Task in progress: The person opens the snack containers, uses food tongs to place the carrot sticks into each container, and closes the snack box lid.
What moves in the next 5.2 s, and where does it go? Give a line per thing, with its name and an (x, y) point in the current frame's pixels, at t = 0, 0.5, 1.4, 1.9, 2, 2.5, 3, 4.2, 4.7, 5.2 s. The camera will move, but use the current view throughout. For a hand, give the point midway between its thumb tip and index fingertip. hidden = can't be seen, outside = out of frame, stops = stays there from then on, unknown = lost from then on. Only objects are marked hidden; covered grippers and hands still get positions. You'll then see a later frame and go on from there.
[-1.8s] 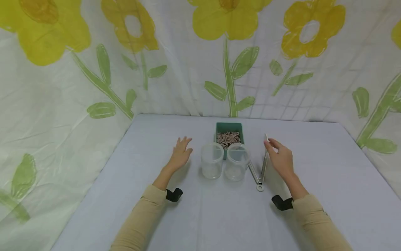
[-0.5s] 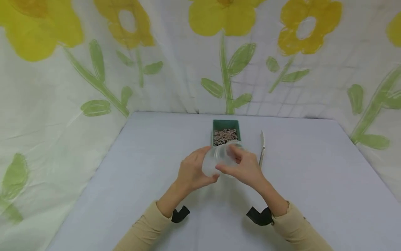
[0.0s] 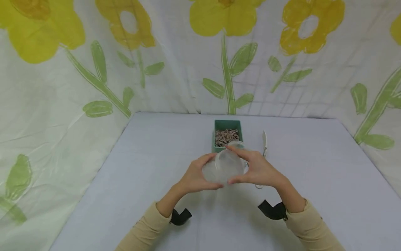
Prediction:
clear plastic jar: (216, 170) (216, 161) (214, 189) (214, 203) (210, 210) (209, 161) (210, 159) stops
clear plastic jar: (236, 158) (236, 158) (236, 158) (236, 158) (236, 158) (236, 158) (236, 158) (236, 158) (238, 161) (232, 174)
round clear plastic lid: (231, 165) (227, 156) (229, 172) (227, 185) (228, 187) (235, 159) (218, 183) (210, 191) stops
round clear plastic lid: (237, 149) (237, 149) (237, 149) (237, 149) (237, 149) (237, 149) (237, 149) (237, 149) (241, 152) (244, 164)
left hand: (218, 169) (214, 160) (218, 183) (217, 194) (217, 200) (208, 158) (207, 159) (207, 161) (202, 157) (204, 156)
right hand: (225, 163) (224, 155) (223, 176) (222, 187) (224, 185) (235, 161) (217, 184) (229, 155) (240, 150) (242, 161)

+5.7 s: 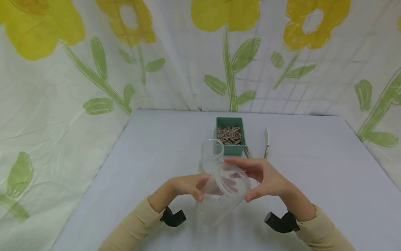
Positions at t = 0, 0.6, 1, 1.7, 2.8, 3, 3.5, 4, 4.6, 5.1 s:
clear plastic jar: (221, 199) (215, 176) (217, 172) (216, 173) (217, 226) (224, 220) (240, 164) (239, 159) stops
round clear plastic lid: (233, 181) (232, 169) (229, 166) (230, 169) (243, 201) (257, 176) (277, 155) (267, 174) (252, 187) (240, 192)
left hand: (217, 189) (214, 178) (212, 174) (211, 175) (216, 217) (228, 211) (238, 164) (236, 159) (227, 175) (207, 176)
right hand: (233, 177) (232, 162) (226, 162) (226, 166) (244, 198) (253, 174) (271, 152) (259, 171) (247, 186) (236, 194)

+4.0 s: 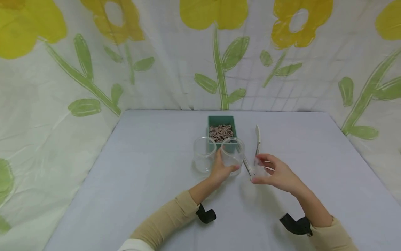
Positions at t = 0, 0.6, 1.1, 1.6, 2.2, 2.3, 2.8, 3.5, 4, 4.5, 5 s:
clear plastic jar: (204, 155) (204, 155) (204, 155) (204, 155) (204, 155) (204, 155) (206, 158) (195, 152) (199, 149) (203, 147) (204, 146)
round clear plastic lid: (259, 170) (245, 184) (233, 190) stops
metal tongs with white tips: (252, 160) (252, 160) (252, 160) (252, 160) (252, 160) (252, 160) (260, 166) (280, 143) (260, 131) (251, 132) (255, 129)
left hand: (229, 156) (220, 173) (201, 175) (201, 174) (191, 159) (193, 155) (203, 154) (191, 152) (195, 151) stops
right hand: (252, 168) (240, 183) (230, 191) (229, 192) unknown

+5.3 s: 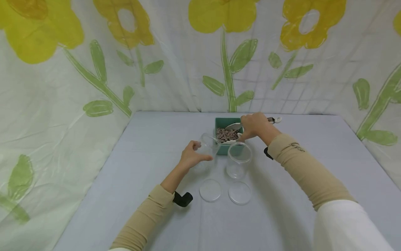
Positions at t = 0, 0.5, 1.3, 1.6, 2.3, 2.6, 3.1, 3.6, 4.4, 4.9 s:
clear plastic jar: (208, 147) (208, 147) (207, 146) (207, 145) (206, 132) (207, 128) (210, 132) (206, 139) (200, 151) (202, 151)
metal tongs with white tips: (250, 130) (251, 131) (253, 131) (254, 131) (257, 122) (256, 121) (246, 120) (230, 121) (251, 125) (246, 128)
bunch of brownish snack sticks: hidden (225, 134) (225, 133) (223, 131) (225, 120) (222, 120) (213, 130) (206, 138) (200, 158) (202, 159)
right hand: (240, 133) (240, 135) (242, 134) (245, 131) (253, 125) (254, 124) (240, 124) (222, 127) (241, 126) (237, 130)

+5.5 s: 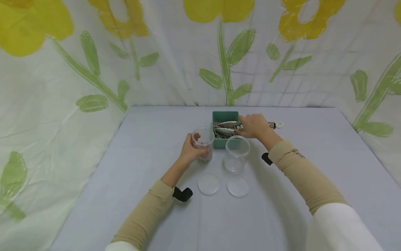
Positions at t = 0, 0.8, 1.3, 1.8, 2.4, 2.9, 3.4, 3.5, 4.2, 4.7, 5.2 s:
metal tongs with white tips: (246, 126) (249, 121) (238, 129) (245, 119) (250, 111) (244, 114) (242, 117) (242, 115) (246, 113) (249, 114) (245, 117)
bunch of brownish snack sticks: (221, 128) (216, 117) (200, 138) (202, 148) stops
left hand: (201, 143) (199, 140) (200, 141) (200, 143) (221, 150) (233, 153) stops
right hand: (238, 128) (245, 126) (235, 133) (239, 121) (242, 115) (236, 119) (234, 122) (234, 121) (238, 118) (241, 119) (239, 123)

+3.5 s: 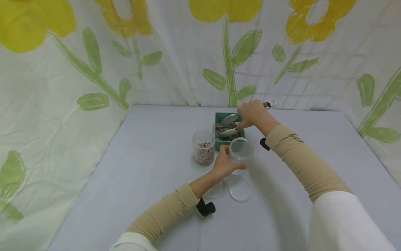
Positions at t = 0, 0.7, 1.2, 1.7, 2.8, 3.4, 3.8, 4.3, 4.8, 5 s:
metal tongs with white tips: (246, 117) (250, 115) (253, 116) (249, 119) (256, 122) (262, 114) (265, 116) (277, 112) (290, 121) (293, 123)
bunch of brownish snack sticks: hidden hidden hidden (227, 127) (226, 125) (228, 117) (230, 120) (239, 114) (248, 132) (252, 136)
right hand: (238, 122) (242, 120) (244, 121) (242, 125) (247, 127) (256, 122) (260, 123) (274, 121) (285, 128) (289, 131)

